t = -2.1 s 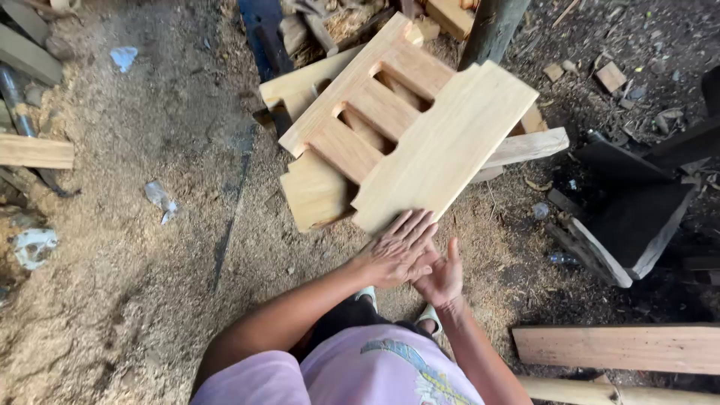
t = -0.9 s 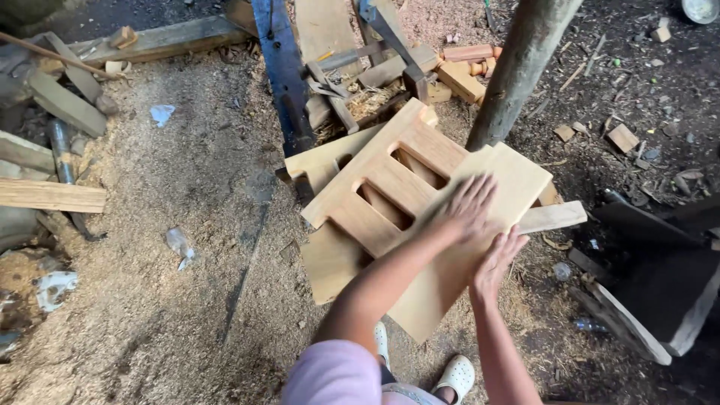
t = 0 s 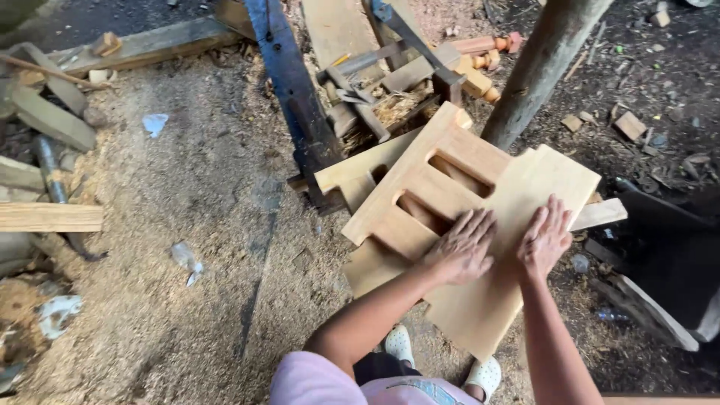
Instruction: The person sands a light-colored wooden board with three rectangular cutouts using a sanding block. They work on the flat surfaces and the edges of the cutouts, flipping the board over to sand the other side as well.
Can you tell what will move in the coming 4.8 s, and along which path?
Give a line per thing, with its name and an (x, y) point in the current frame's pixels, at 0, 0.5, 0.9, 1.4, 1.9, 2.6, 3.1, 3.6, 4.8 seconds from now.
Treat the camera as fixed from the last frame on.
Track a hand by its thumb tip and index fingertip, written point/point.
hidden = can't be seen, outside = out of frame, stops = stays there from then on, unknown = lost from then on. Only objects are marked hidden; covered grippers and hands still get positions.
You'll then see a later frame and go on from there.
light wooden board with cutouts: (475, 219) (480, 223) (483, 223) (478, 224) (484, 225) (480, 228) (486, 221) (484, 223) (493, 222)
left hand: (489, 261)/(493, 220) (392, 196)/(421, 180) (366, 204)/(367, 185) (433, 180)/(419, 142) (400, 248)/(386, 199) (437, 187)/(427, 144) (467, 152)/(451, 112) (400, 255)/(385, 208) (483, 132)/(468, 93)
right hand: (542, 208)/(554, 196) (540, 206)/(554, 195) (540, 206)/(551, 197) (520, 206)/(545, 196) (519, 211)/(547, 196) (517, 213)/(547, 197) (517, 206)/(554, 190) (516, 206)/(549, 191) (525, 210)/(560, 191)

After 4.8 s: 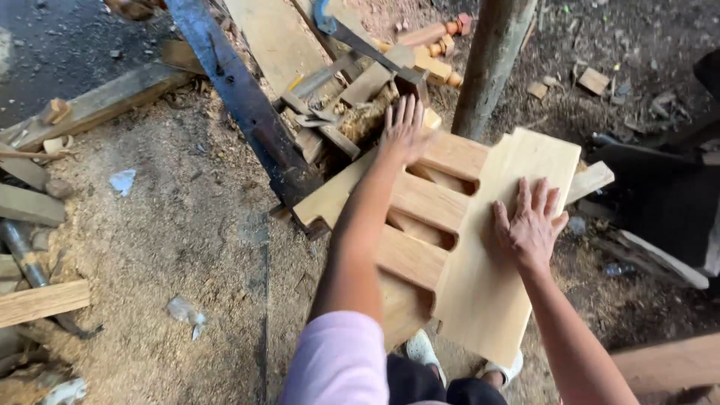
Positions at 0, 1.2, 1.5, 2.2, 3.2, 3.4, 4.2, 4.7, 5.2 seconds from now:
left hand: (440, 133)/(417, 97) (389, 259)/(367, 218) (414, 213)/(388, 177) (374, 275)/(352, 234) (389, 237)/(373, 193) (431, 135)/(409, 99) (435, 155)/(418, 117) (388, 259)/(373, 212) (433, 162)/(412, 128)

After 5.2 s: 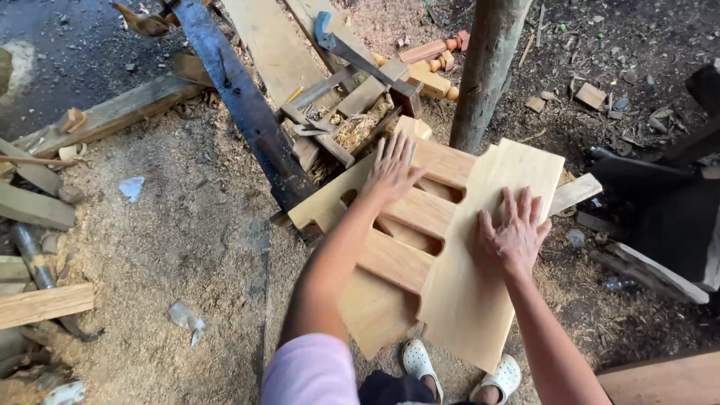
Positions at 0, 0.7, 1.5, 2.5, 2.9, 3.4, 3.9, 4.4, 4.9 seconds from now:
left hand: (426, 167)/(407, 134) (420, 204)/(404, 185) (471, 237)/(458, 208) (474, 247)/(457, 220) (434, 159)/(413, 137) (426, 157)/(414, 131) (429, 128)/(405, 110) (428, 128)/(409, 125) (415, 132)/(390, 112)
right hand: (482, 213)/(508, 189) (506, 204)/(508, 192) (507, 204)/(503, 195) (502, 201)/(496, 193) (503, 201)/(501, 191) (514, 200)/(509, 190) (516, 201)/(521, 185) (523, 200)/(524, 183) (529, 208)/(532, 188)

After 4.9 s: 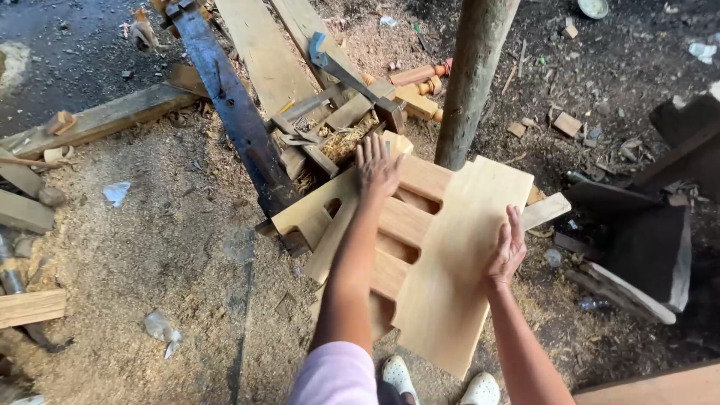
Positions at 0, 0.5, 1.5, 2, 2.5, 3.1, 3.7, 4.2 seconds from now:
light wooden board with cutouts: (428, 240) (431, 235) (433, 238) (430, 228) (433, 227) stops
gray sanding block: hidden hidden hidden (368, 220) (383, 250) (401, 286) (344, 237) (344, 226)
left hand: (403, 151)/(380, 132) (405, 175)/(392, 151) (387, 226)/(384, 202) (394, 232)/(392, 219) (363, 253)/(349, 242) (420, 291)/(424, 271) (366, 234)/(371, 238) (364, 230)/(363, 211)
right hand: (506, 222)/(510, 205) (506, 217)/(515, 202) (501, 219)/(513, 204) (483, 264)/(510, 249) (481, 263)/(508, 252) (484, 263)/(495, 267) stops

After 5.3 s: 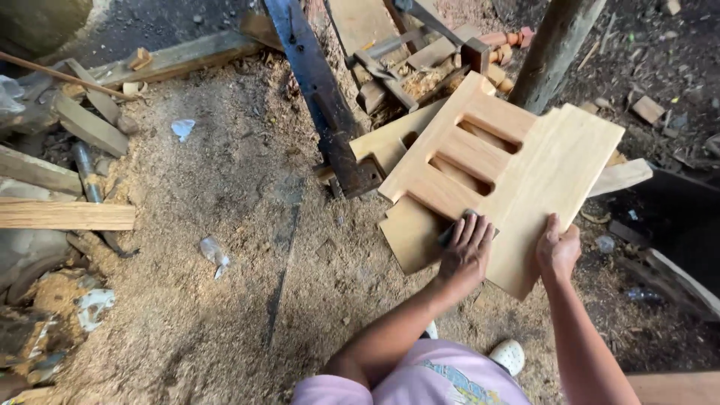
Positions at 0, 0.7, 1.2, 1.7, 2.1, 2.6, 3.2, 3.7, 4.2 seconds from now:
gray sanding block: (461, 227) (428, 182) (436, 188) (426, 184) (418, 180) (432, 190) (441, 199) (419, 182) hidden
left hand: (457, 208)/(456, 203) (454, 196)/(453, 173) (443, 205)/(455, 192) (440, 195)/(452, 188) (437, 195)/(446, 182) (442, 206)/(456, 189) (456, 214)/(462, 192) (440, 198)/(445, 183) (452, 199)/(453, 196)

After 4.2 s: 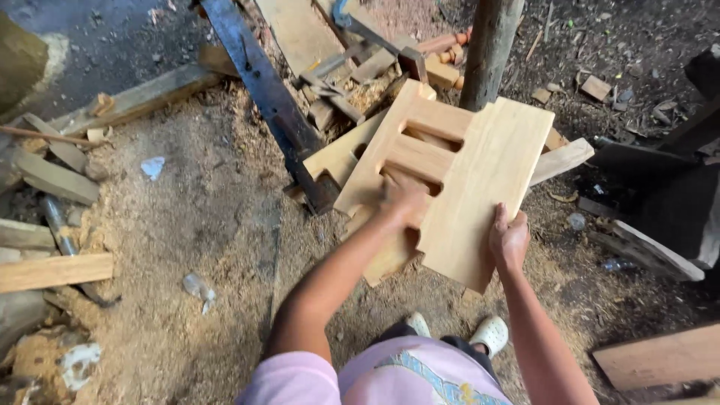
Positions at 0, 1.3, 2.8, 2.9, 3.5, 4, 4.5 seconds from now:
light wooden board with cutouts: (449, 178) (450, 178) (446, 179) (449, 183) (449, 181) (448, 185) (433, 227)
gray sanding block: hidden (401, 197) (396, 196) (377, 188) (398, 200) (378, 191) (353, 227)
left hand: (415, 199)/(417, 195) (406, 208)/(412, 182) (409, 202)/(409, 206) (401, 199)/(404, 198) (415, 210)/(416, 192) (396, 198)/(398, 188) (372, 240)/(379, 226)
right hand: (501, 208)/(506, 218) (502, 206)/(507, 219) (502, 207)/(505, 217) (503, 207)/(507, 217) (503, 209)/(507, 218) (503, 209)/(505, 223) (486, 257)/(491, 259)

